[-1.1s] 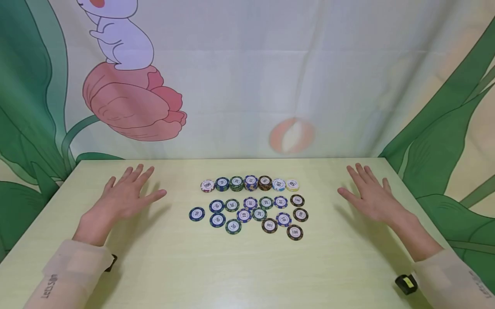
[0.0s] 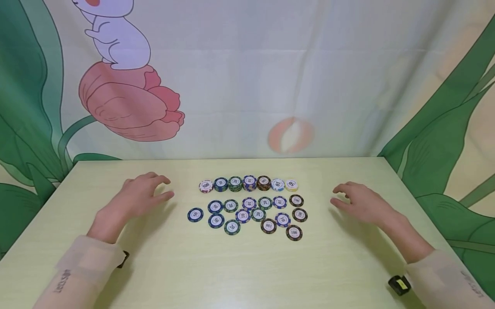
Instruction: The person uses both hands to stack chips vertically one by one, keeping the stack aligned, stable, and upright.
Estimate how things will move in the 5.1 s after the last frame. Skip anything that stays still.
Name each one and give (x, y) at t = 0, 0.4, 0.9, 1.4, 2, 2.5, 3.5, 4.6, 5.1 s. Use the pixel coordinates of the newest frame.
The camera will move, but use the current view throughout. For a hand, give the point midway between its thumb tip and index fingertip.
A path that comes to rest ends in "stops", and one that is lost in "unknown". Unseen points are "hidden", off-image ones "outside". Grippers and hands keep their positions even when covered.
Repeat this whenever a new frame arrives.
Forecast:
left hand: (175, 185) (183, 183) (197, 182) (215, 181) (229, 179) (239, 179) (253, 180) stops
right hand: (317, 192) (311, 196) (302, 201) (293, 200) (287, 197) (285, 196) (287, 199) (287, 199) (282, 195)

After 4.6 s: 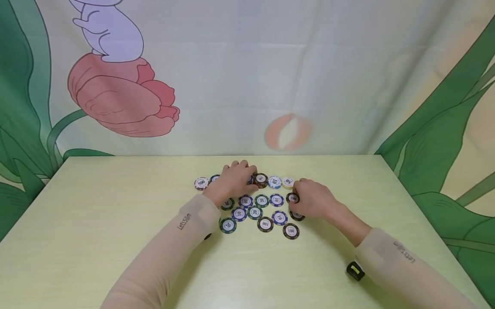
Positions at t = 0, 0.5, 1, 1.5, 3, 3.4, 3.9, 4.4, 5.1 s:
brown poker chip: (292, 198) (287, 194) (274, 186) (269, 183) (262, 178) stops
right hand: (284, 197) (278, 193) (266, 185) (261, 183) (257, 179) (257, 179) (266, 183) (282, 200) (289, 208)

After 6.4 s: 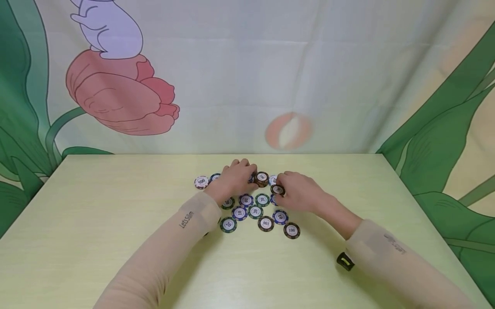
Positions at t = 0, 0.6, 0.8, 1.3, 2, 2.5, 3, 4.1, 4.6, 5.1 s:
brown poker chip: (278, 190) (268, 181) (266, 180) (264, 177) stops
brown poker chip: (292, 230) (292, 230) (292, 230) (292, 230) (292, 230) (292, 230) (292, 230) (292, 230) (295, 228) (299, 218)
right hand: (271, 189) (261, 181) (259, 180) (257, 177) (258, 178) (257, 177) (263, 178) (283, 217) (285, 214) (288, 208)

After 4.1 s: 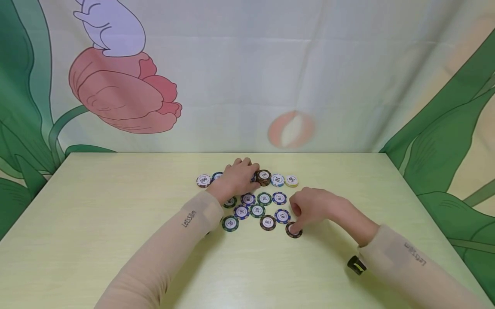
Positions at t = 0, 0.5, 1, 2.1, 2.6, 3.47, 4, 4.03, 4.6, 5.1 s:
brown poker chip: (294, 229) (297, 227) (301, 218) (297, 204) (297, 204) (283, 191) (271, 179) (270, 178) (266, 175) (265, 175)
right hand: (285, 216) (287, 213) (290, 207) (287, 201) (289, 201) (273, 189) (264, 179) (264, 179) (259, 175) (260, 176)

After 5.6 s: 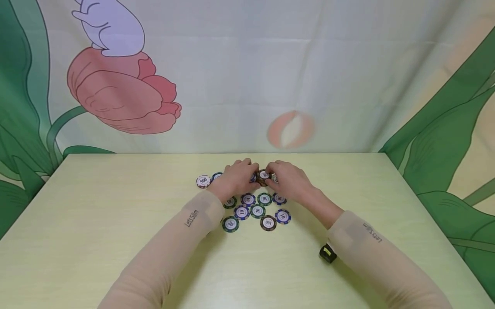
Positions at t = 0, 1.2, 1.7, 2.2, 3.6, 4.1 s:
brown poker chip: (268, 222) (268, 222) (268, 223) (268, 222) (272, 188) (269, 179)
right hand: (259, 175) (263, 189) (260, 213) (263, 217) (266, 187) (263, 180)

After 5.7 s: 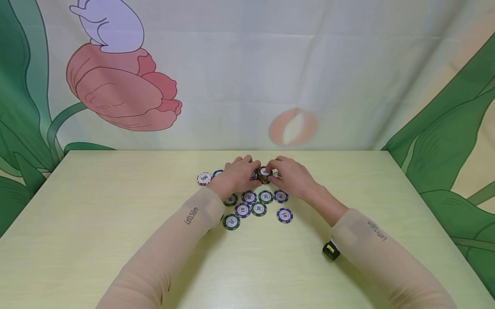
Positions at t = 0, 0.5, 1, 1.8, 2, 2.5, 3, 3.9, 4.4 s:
left hand: (254, 174) (254, 174) (253, 174) (250, 175) (249, 175) (244, 176) stops
right hand: (261, 173) (259, 172) (257, 172) (271, 177) (275, 187) (277, 204) (277, 211) stops

